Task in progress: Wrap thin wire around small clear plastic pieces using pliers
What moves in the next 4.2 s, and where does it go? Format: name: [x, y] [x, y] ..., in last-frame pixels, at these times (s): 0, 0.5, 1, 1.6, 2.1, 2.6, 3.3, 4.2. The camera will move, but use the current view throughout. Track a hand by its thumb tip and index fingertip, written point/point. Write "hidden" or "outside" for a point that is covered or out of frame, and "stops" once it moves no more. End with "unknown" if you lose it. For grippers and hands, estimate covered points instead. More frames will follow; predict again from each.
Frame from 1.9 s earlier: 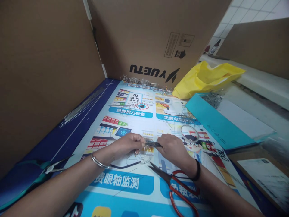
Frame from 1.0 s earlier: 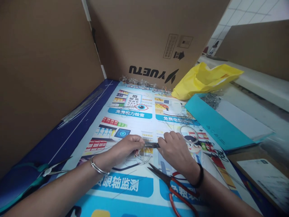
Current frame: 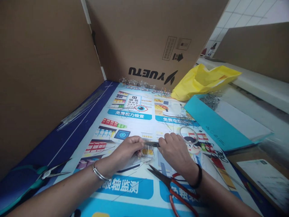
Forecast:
black needle-nose pliers: [156, 145] [157, 146] [163, 141] [156, 142] [156, 142] [155, 143] [157, 143] [156, 145]
left hand: [147, 144]/[143, 148] [147, 144]/[145, 148] [144, 138]/[142, 143] [144, 142]/[143, 145] [144, 142]/[143, 146] [143, 142]/[143, 147] [145, 141]/[144, 146] [147, 144]/[143, 150]
right hand: [161, 144]/[162, 145] [152, 148]/[160, 152] [163, 143]/[166, 144] [159, 144]/[162, 142] [159, 143]/[162, 143] [160, 143]/[162, 144] stops

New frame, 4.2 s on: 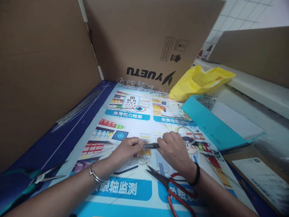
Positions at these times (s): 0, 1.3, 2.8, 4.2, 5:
black needle-nose pliers: [154, 146] [154, 147] [155, 147] [160, 144] [162, 143]
clear plastic piece with thin wire: [144, 153] [143, 154] [143, 154] [147, 149] [150, 153]
left hand: [145, 145]/[142, 151] [144, 148]/[142, 152] [144, 147]/[142, 152] [145, 141]/[144, 147] [150, 148]/[147, 150]
right hand: [160, 144]/[161, 145] [160, 145]/[161, 147] [158, 146]/[160, 146] [152, 147]/[152, 145] [154, 146]/[156, 145]

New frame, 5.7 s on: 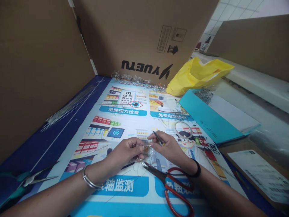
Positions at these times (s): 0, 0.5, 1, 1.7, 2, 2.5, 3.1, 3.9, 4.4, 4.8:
black needle-nose pliers: [159, 139] [160, 137] [159, 136] [156, 137] [155, 138] [156, 138] [156, 142] [157, 142] [155, 145] [155, 145]
left hand: [147, 146]/[144, 149] [148, 146]/[143, 149] [146, 144]/[143, 146] [146, 145]/[143, 151] [147, 145]/[143, 151] [145, 148]/[141, 156] [144, 147]/[142, 152] [140, 145]/[142, 149] [140, 146]/[142, 150] [142, 143]/[143, 149]
right hand: [151, 143]/[150, 140] [150, 143]/[151, 144] [149, 141]/[148, 145] [146, 143]/[148, 145] [145, 144]/[148, 146] [144, 145]/[147, 147] [149, 144]/[151, 147] [160, 142]/[159, 143] [159, 145]/[159, 147] [159, 146]/[158, 147]

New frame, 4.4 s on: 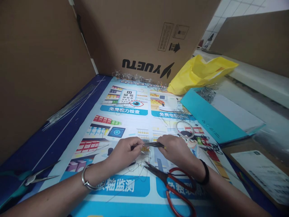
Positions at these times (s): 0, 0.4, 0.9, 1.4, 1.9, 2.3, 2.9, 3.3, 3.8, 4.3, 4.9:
left hand: [141, 146]/[143, 150] [143, 142]/[144, 149] [145, 146]/[142, 152] [146, 147]/[143, 153] [146, 146]/[142, 152] [146, 146]/[142, 152] [146, 147]/[142, 153] [145, 149]/[143, 154] [144, 151]/[144, 155] [145, 155]/[142, 161] [144, 154]/[140, 157]
right hand: [161, 145]/[160, 146] [160, 146]/[159, 147] [159, 146]/[158, 147] [158, 146]/[158, 147] [158, 145]/[158, 147] [158, 146]/[157, 147] [158, 146]/[157, 147] [157, 147]/[156, 147] [157, 147]/[157, 148] [158, 150]/[158, 151] [160, 144]/[160, 146]

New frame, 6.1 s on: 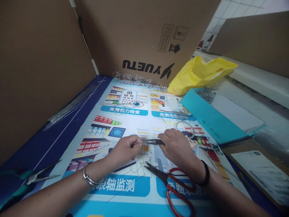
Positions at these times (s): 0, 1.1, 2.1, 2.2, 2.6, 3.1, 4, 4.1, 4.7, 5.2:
black needle-nose pliers: [156, 142] [153, 143] [154, 140] [153, 141] [150, 139] [148, 138] [149, 137] [150, 137] [149, 138] [148, 138]
clear plastic piece with thin wire: [143, 149] [142, 150] [142, 148] [142, 149] [140, 148] [137, 146] [137, 145] stops
left hand: [142, 145]/[140, 149] [137, 146]/[138, 150] [137, 145]/[138, 148] [137, 145]/[137, 148] [135, 141]/[136, 145] [133, 139]/[134, 143] [138, 139]/[136, 143] [139, 140]/[136, 143] [140, 142]/[138, 143] [138, 140]/[135, 142]
right hand: [161, 143]/[161, 141] [161, 142]/[160, 143] [161, 141]/[160, 140] [160, 141]/[160, 141] [159, 140]/[157, 140] [156, 141]/[154, 141] [152, 139]/[152, 139] stops

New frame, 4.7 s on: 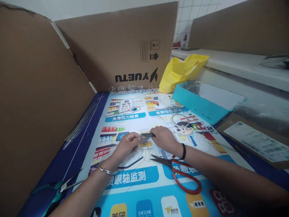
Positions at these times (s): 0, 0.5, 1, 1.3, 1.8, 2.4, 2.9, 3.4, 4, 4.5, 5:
black needle-nose pliers: [150, 135] [149, 135] [148, 136] [148, 137] [148, 135] [148, 135] [150, 135] [151, 135] [156, 128] [154, 133] [131, 134]
clear plastic piece with thin wire: [142, 141] [142, 140] [141, 141] [142, 140] [142, 140] [142, 141] [142, 142] [139, 141] [122, 137] [102, 134] [92, 129]
left hand: [142, 138]/[141, 140] [140, 138]/[139, 140] [139, 138]/[138, 141] [140, 138]/[138, 142] [138, 138]/[139, 141] [137, 138]/[138, 141] [141, 137]/[139, 141] [136, 137]/[135, 141] [117, 132]/[117, 136] [95, 129]/[96, 130] [86, 125]/[87, 127]
right hand: [154, 136]/[152, 135] [153, 136]/[152, 135] [154, 137]/[152, 135] [154, 136]/[153, 136] [157, 134]/[155, 134] [157, 135]/[155, 135] [155, 136]/[155, 136] [153, 136]/[154, 136] [154, 130]/[155, 132] [151, 138]/[154, 132] [129, 138]/[136, 131]

